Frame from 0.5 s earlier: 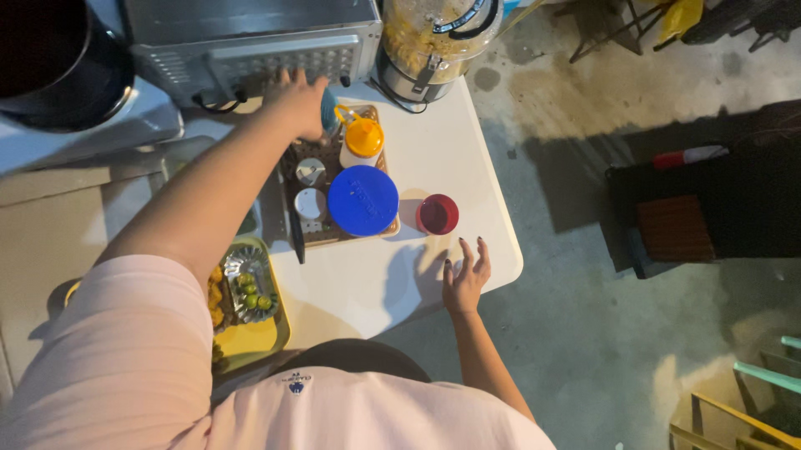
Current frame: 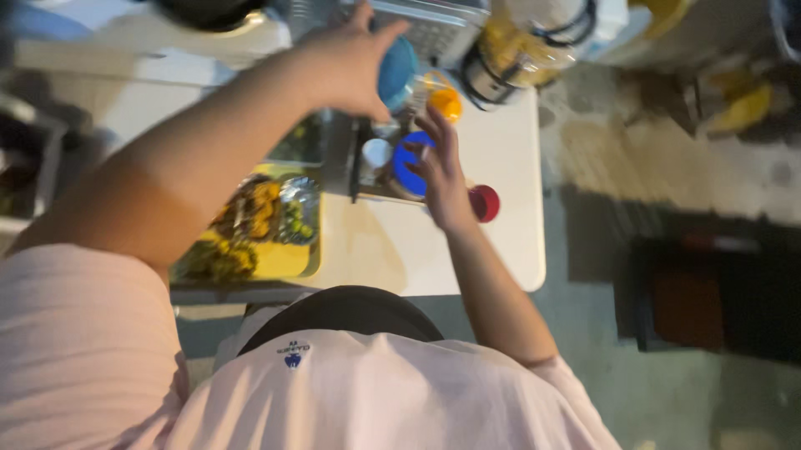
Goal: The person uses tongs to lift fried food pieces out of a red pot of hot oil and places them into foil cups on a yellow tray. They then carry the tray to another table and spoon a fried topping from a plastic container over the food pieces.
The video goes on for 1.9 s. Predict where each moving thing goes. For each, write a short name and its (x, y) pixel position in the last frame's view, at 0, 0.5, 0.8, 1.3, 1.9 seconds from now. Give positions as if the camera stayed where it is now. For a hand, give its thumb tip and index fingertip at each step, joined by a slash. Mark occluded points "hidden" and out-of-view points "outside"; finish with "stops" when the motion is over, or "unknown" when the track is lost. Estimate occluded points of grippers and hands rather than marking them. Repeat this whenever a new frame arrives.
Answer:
round plastic container with teal lid: (393, 75) (209, 169) (56, 291) outside outside
left hand: (378, 129)/(399, 21) (70, 190)/(127, 120) (6, 296)/(92, 248) outside outside
right hand: (424, 150)/(434, 112) (254, 171)/(250, 103) (55, 282)/(69, 226) outside outside

